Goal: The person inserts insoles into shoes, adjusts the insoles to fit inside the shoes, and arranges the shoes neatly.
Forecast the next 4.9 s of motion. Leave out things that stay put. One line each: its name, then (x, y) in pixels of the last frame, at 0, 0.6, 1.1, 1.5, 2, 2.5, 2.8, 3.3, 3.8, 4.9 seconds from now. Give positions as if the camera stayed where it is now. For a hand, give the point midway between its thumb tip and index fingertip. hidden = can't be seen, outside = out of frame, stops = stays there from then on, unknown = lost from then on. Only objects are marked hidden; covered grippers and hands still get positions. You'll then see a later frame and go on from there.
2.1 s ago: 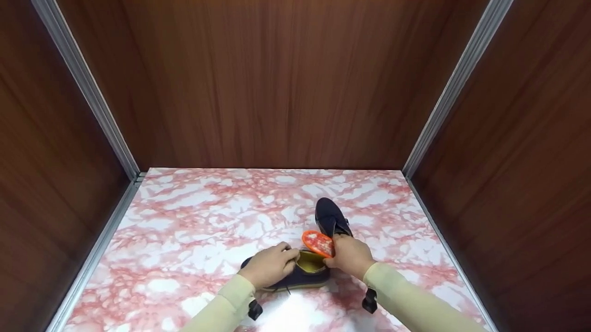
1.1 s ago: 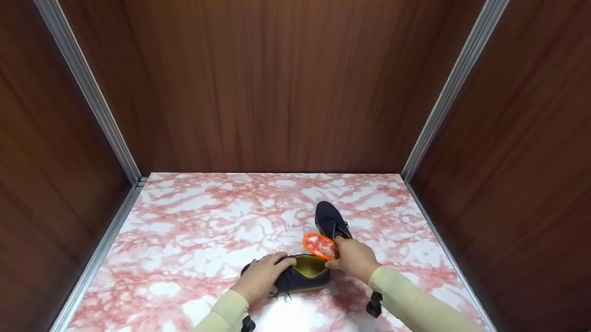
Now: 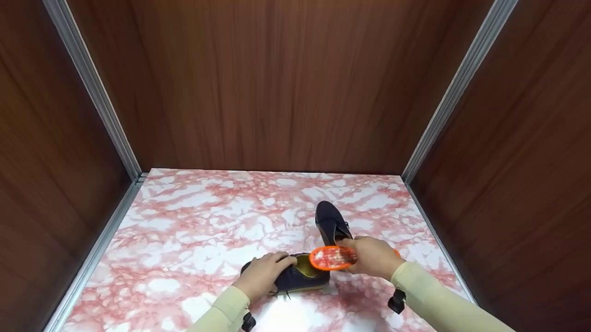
orange patterned insole: (347, 257) (346, 260) (336, 261) (332, 262) (335, 262) (334, 262) (331, 263) stops
right hand: (344, 254) (343, 260) (334, 261) stops

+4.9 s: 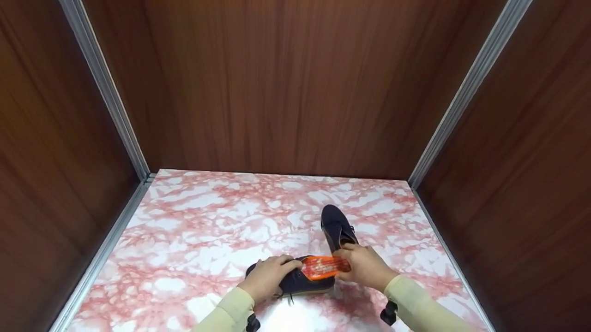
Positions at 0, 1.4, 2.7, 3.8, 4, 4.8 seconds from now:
right hand: (339, 263) (339, 263) (348, 259) (354, 261) (354, 261) (349, 262)

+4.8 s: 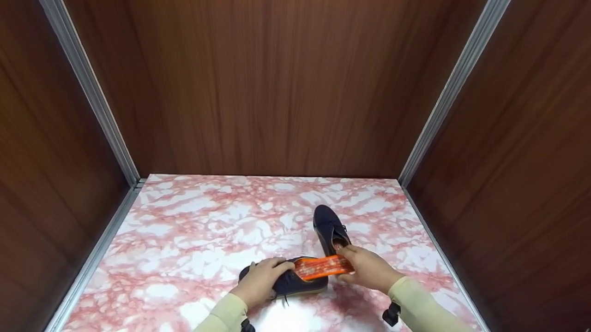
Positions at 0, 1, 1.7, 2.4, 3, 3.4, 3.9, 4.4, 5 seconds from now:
right hand: (341, 261) (325, 272) (333, 270) stops

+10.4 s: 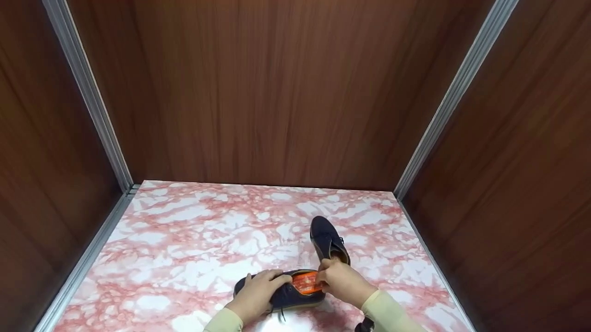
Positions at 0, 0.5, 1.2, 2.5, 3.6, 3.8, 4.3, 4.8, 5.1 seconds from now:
right hand: (322, 284) (319, 285) (329, 285) (322, 286) (318, 284) (314, 286) (310, 286) (312, 282) (310, 280)

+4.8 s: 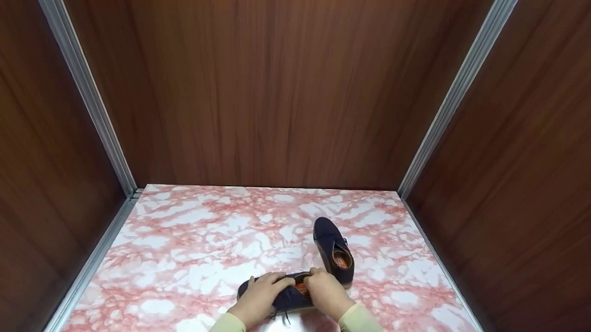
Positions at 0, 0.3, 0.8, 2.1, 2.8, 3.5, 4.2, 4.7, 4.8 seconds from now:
right hand: (315, 284) (314, 282) (309, 283) (305, 288) (304, 287) (303, 288) (308, 299) stops

